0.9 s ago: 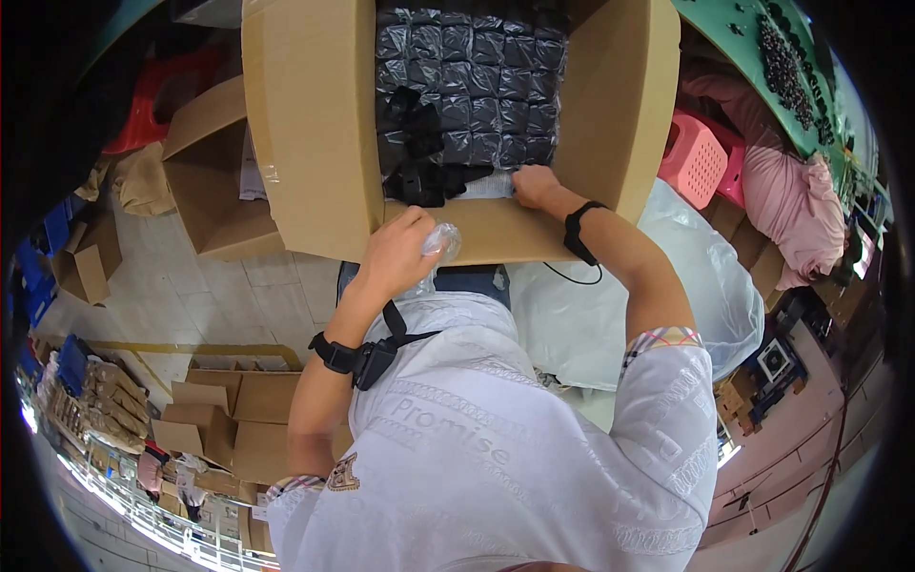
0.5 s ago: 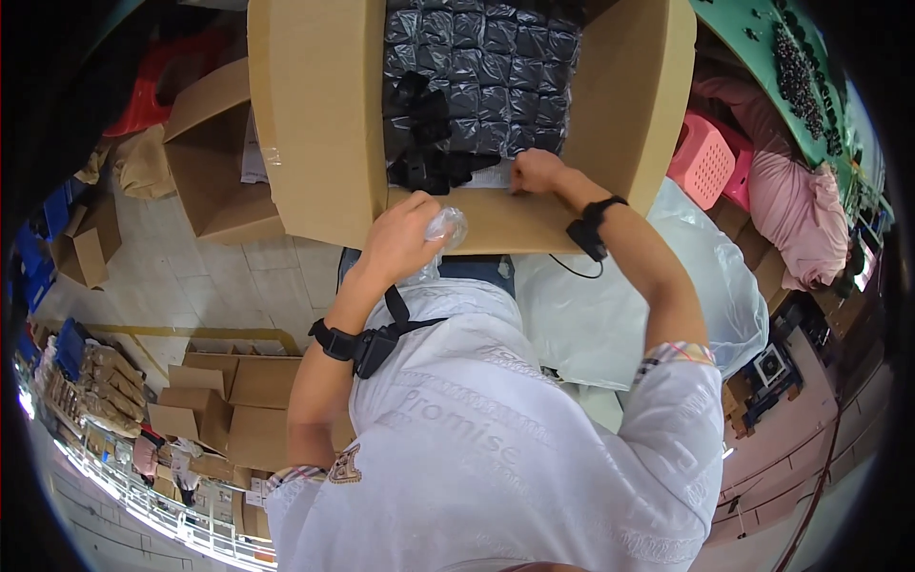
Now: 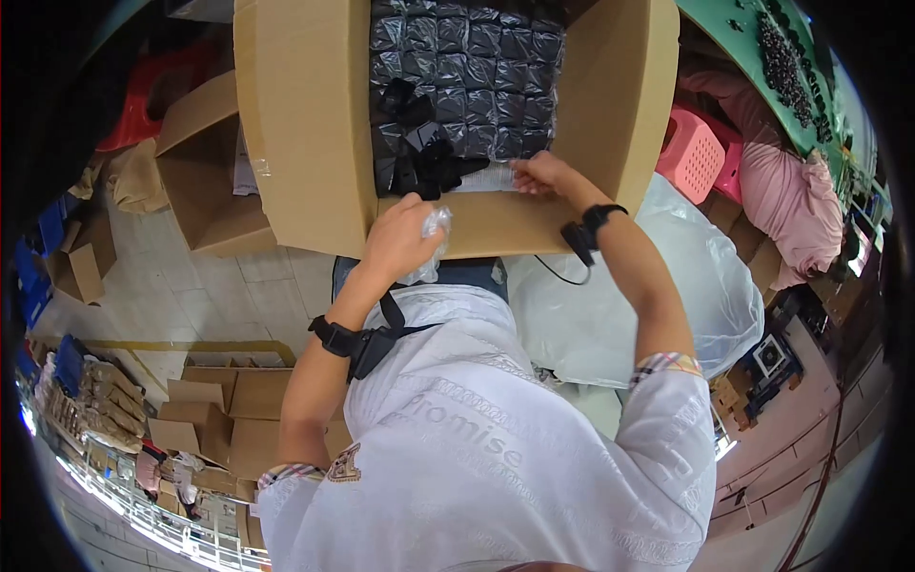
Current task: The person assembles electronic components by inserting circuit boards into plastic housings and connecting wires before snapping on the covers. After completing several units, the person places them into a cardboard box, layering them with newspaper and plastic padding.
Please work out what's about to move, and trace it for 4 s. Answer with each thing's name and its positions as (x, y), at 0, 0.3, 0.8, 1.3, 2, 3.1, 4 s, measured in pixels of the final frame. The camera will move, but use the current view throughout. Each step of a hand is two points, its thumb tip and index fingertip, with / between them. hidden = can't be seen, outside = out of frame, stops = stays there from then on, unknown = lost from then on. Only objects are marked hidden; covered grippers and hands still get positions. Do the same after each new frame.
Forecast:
crumpled bunch of clear plastic bags: (433, 233) (431, 235) (434, 234) (437, 231) (405, 242) (422, 243) (449, 237)
clear plastic parts bag: (480, 142) (480, 142) (486, 144) (471, 178) (438, 178) hidden hidden
clear plastic parts bag: (535, 142) (535, 142) (535, 142) (535, 142) (535, 142) (498, 150) (506, 175)
left hand: (441, 233)/(434, 218) (437, 230)/(427, 221) (434, 228)/(427, 220) (442, 226)/(435, 211) (414, 209)/(421, 207) (416, 240)/(408, 226) (447, 235)/(441, 182)
right hand: (499, 168)/(504, 180) (484, 154)/(483, 169) (489, 149)/(491, 163) (480, 179)/(480, 191) (520, 159)/(524, 174) (510, 149)/(512, 160) (506, 189)/(506, 197)

